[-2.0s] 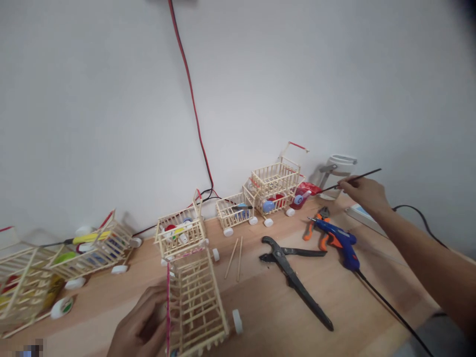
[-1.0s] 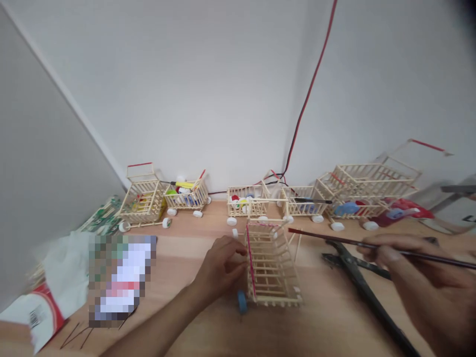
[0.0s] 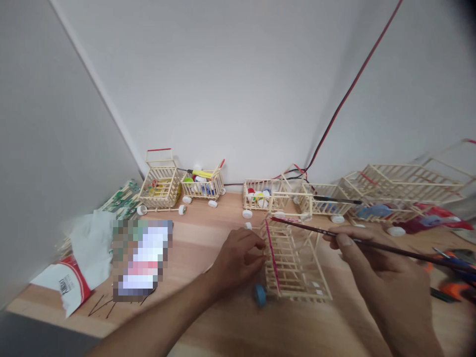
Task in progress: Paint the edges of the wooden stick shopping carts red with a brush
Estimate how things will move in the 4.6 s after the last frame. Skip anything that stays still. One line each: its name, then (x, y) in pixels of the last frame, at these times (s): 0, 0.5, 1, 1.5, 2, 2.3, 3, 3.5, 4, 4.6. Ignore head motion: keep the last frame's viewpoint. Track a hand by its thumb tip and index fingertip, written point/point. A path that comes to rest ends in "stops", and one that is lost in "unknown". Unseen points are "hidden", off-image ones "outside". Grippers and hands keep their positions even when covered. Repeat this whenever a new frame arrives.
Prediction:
long thin paintbrush: (372, 244) (388, 245) (399, 249) (396, 256) (382, 250) (385, 249) (387, 217) (402, 219) (410, 219) (412, 199)
right hand: (338, 239)/(333, 234) (360, 243)/(355, 236) (375, 245)/(369, 241) (382, 255)/(377, 248) (355, 243)/(351, 237) (356, 244)/(353, 237) (355, 212)/(350, 207) (373, 215)/(370, 208) (396, 217)/(392, 211) (384, 196)/(379, 193)

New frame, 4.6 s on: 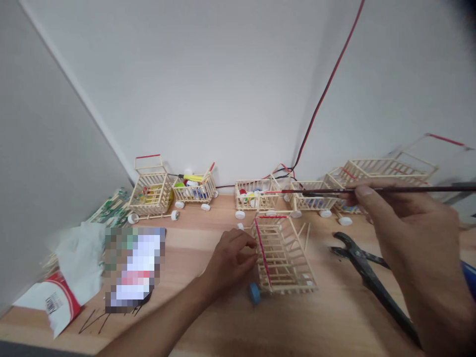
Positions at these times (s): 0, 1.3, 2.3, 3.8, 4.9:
long thin paintbrush: (379, 190) (388, 201) (383, 182) (377, 177) (357, 165)
right hand: (356, 189)/(353, 187) (364, 202)/(362, 197) (354, 184)/(350, 184) (351, 182)/(342, 182) (323, 177)/(318, 179)

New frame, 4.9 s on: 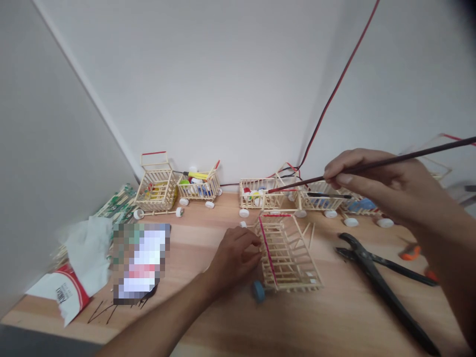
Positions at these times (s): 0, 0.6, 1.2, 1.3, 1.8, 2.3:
long thin paintbrush: (372, 165) (369, 175) (369, 187) (370, 190) (374, 223) (376, 236)
right hand: (335, 177)/(329, 178) (338, 183)/(327, 185) (336, 196)/(326, 193) (334, 198)/(325, 194) (345, 221)/(329, 217) (345, 229)/(330, 223)

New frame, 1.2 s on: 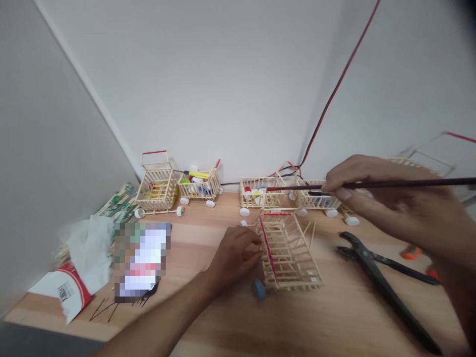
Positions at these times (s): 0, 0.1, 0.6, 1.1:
long thin paintbrush: (370, 185) (371, 189) (375, 221) (377, 235)
right hand: (337, 195)/(326, 191) (335, 197)/(325, 192) (345, 219)/(330, 216) (346, 228)/(330, 222)

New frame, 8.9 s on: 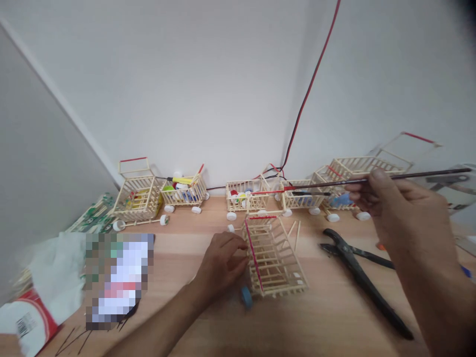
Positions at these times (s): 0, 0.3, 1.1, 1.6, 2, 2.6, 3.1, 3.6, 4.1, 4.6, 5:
long thin paintbrush: (376, 178) (343, 167) (324, 163) (313, 160) (322, 159) (330, 161) (339, 172) (315, 152) (297, 159) (305, 159) (327, 151)
right hand: (371, 172)/(358, 183) (341, 160)/(330, 171) unknown

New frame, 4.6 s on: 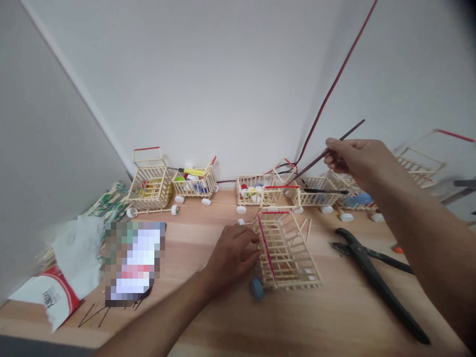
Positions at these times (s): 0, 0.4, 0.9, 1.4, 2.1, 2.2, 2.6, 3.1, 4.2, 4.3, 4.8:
long thin paintbrush: (324, 154) (351, 145) (390, 146) (398, 146) (314, 146) (319, 144) (391, 179) (430, 237) (412, 230) (412, 231) (405, 235)
right hand: (324, 143)/(325, 154) (350, 136)/(345, 151) (374, 145)/(360, 163) (391, 142)/(367, 158) (316, 133)/(311, 151) (321, 133)/(312, 150) (398, 169)/(390, 173) (430, 231)/(407, 229) (374, 221)/(368, 209) (374, 221)/(369, 210) (365, 228)/(363, 213)

